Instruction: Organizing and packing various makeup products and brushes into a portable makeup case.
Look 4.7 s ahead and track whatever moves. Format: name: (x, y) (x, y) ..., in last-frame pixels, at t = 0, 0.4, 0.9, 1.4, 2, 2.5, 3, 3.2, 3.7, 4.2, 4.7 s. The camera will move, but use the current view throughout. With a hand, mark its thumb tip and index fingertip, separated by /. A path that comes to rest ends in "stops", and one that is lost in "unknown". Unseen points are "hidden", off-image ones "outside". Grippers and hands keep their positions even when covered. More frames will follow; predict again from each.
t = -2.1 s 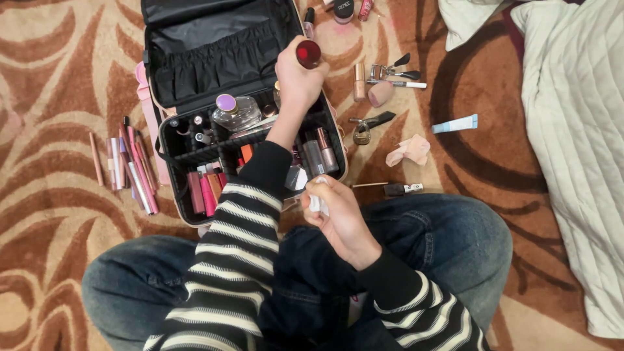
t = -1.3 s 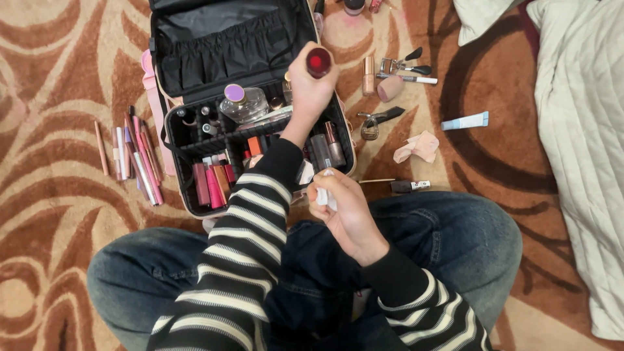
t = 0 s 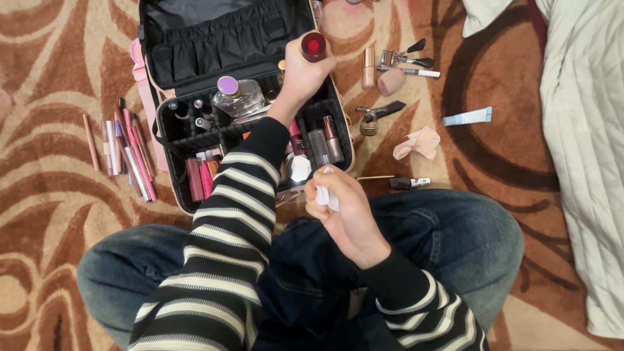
tall red bottle: (313, 46) (326, 72) (326, 66) (316, 62) hidden hidden hidden hidden (306, 66) stops
crumpled white wipe: (327, 197) (325, 199) (328, 201) (327, 201) (329, 200) (331, 200) (333, 200) (335, 195) (367, 180) (372, 161) (364, 133)
beige and gold concealer tube: (369, 67) (369, 67) (369, 67) (369, 67) (369, 67) (369, 67) (369, 67) (369, 67) (369, 67) (365, 65) (349, 146)
left hand: (332, 62)/(326, 59) (337, 78)/(335, 70) (337, 74)/(332, 70) (333, 76)/(318, 43) (361, 51)/(334, 54) (342, 38)/(323, 46) (337, 37)/(321, 39) (344, 18)/(328, 32) (321, 89)/(327, 79) (368, 81)/(357, 75) (344, 165)/(343, 150)
right hand: (314, 177)/(324, 188) (313, 177)/(319, 187) (314, 179)/(321, 190) (316, 179)/(322, 190) (318, 180)/(329, 192) (321, 180)/(330, 189) (322, 180)/(332, 190) (324, 176)/(335, 189) (370, 162)/(367, 168) (390, 154)/(373, 142) (364, 142)/(372, 120)

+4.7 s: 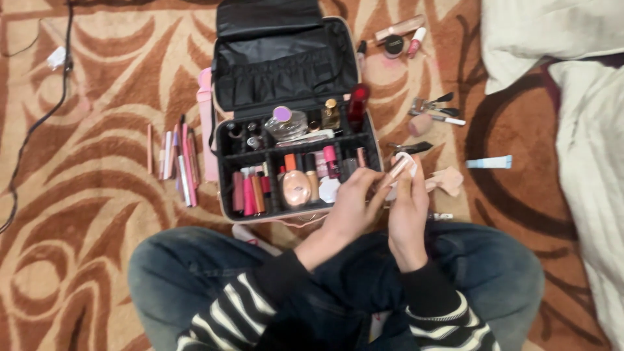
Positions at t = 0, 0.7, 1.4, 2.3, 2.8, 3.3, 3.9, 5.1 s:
crumpled white wipe: (406, 164) (383, 194) (352, 215) (376, 216) (341, 232) stops
beige and gold concealer tube: (394, 173) (362, 210) (356, 188) (321, 164) stops
pink bottle with white cap: (416, 41) (416, 41) (416, 41) (416, 41) (416, 41) (416, 41) (417, 73) (350, 164)
left hand: (388, 189)/(387, 176) (354, 194)/(360, 224) (347, 191)/(356, 225) (335, 175)/(315, 185) (241, 176)/(231, 192) (223, 167)/(215, 190) (221, 158)/(214, 180) (230, 155)/(227, 174)
right hand: (409, 170)/(415, 154) (408, 166)/(374, 187) (359, 183)/(347, 172) (373, 188)/(368, 181) (342, 220)/(346, 220) (421, 68)/(424, 64) (414, 82)/(413, 83) (390, 57)/(390, 37)

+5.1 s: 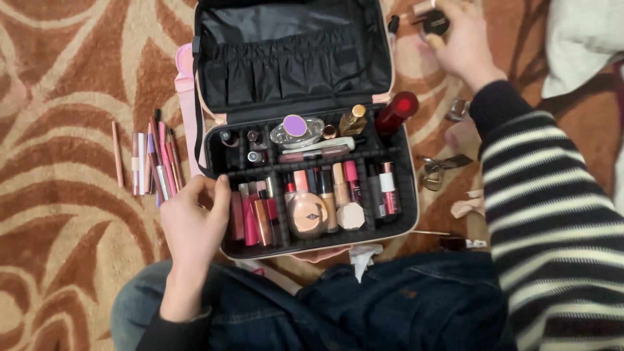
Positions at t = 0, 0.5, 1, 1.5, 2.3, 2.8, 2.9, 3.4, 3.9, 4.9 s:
round jar with black lid: (435, 23) (447, 114) (369, 216) (345, 213) stops
clear tube with black cap: (393, 29) (393, 29) (393, 29) (393, 29) (415, 19) (431, 12) outside outside (337, 10) hidden
long rose gold tube: (421, 10) (421, 10) (421, 10) (421, 10) (421, 10) (421, 10) (421, 10) (421, 10) (421, 10) (312, 211)
left hand: (222, 178)/(219, 202) (212, 179)/(207, 205) (134, 175)/(147, 187) (123, 169)/(141, 178) (152, 165)/(162, 178) (171, 163)/(179, 169) (177, 159)/(183, 164) (192, 154)/(197, 158) (191, 154)/(199, 159) (166, 157)/(172, 159)
right hand: (429, 35)/(433, 7) (439, 125)/(442, 99) (367, 232)/(356, 204) (340, 224)/(345, 203) (382, 37)/(397, 45) (437, 14)/(441, 9) outside outside outside (303, 214)/(308, 192)

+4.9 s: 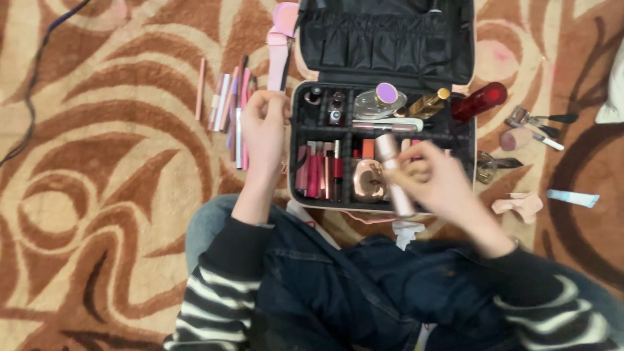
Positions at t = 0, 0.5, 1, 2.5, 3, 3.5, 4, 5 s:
long rose gold tube: (394, 175) (311, 160) (317, 152) (313, 163) stops
small glass perfume bottle: (485, 168) (485, 168) (485, 168) (405, 118) stops
pink makeup sponge: (515, 139) (515, 139) (515, 139) (515, 139) (515, 139) (525, 139) (357, 140) (333, 142)
gray makeup pen with white cap: (541, 138) (541, 138) (541, 138) (541, 138) (541, 138) (541, 138) (541, 138) (530, 131)
left hand: (281, 98)/(287, 101) (312, 122)/(301, 121) (305, 137)/(288, 133) (285, 134)/(269, 124) (285, 134)/(270, 125) (283, 135)/(272, 126) (286, 135)/(273, 126) (283, 138)/(273, 132)
right hand: (392, 174)/(398, 157) (295, 168)/(318, 158) (299, 178)/(314, 180) (400, 124)/(413, 121) (464, 125)/(461, 113) (508, 149)/(529, 135) (350, 152)/(361, 130) (536, 134)/(533, 135)

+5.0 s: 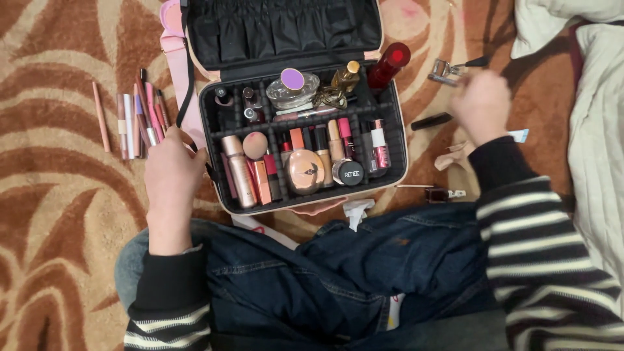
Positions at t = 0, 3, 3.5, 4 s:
gray makeup pen with white cap: (451, 83) outside stops
coral and gold lip pencil: hidden (172, 122) (188, 109) (188, 109)
left hand: (201, 151)/(188, 147) (220, 142)/(213, 150) (223, 145)/(217, 152) (227, 148)/(207, 145)

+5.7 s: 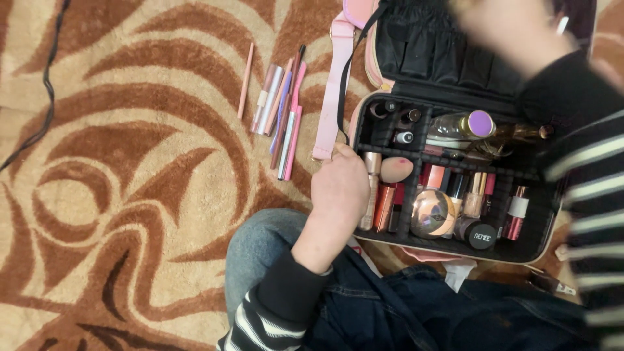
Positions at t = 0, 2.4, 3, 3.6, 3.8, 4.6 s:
reddish brown lip pencil: hidden outside (525, 2) (512, 13) stops
left hand: (347, 169)/(335, 141) (355, 163)/(337, 158) (345, 169)/(333, 143) (353, 179)/(337, 171) stops

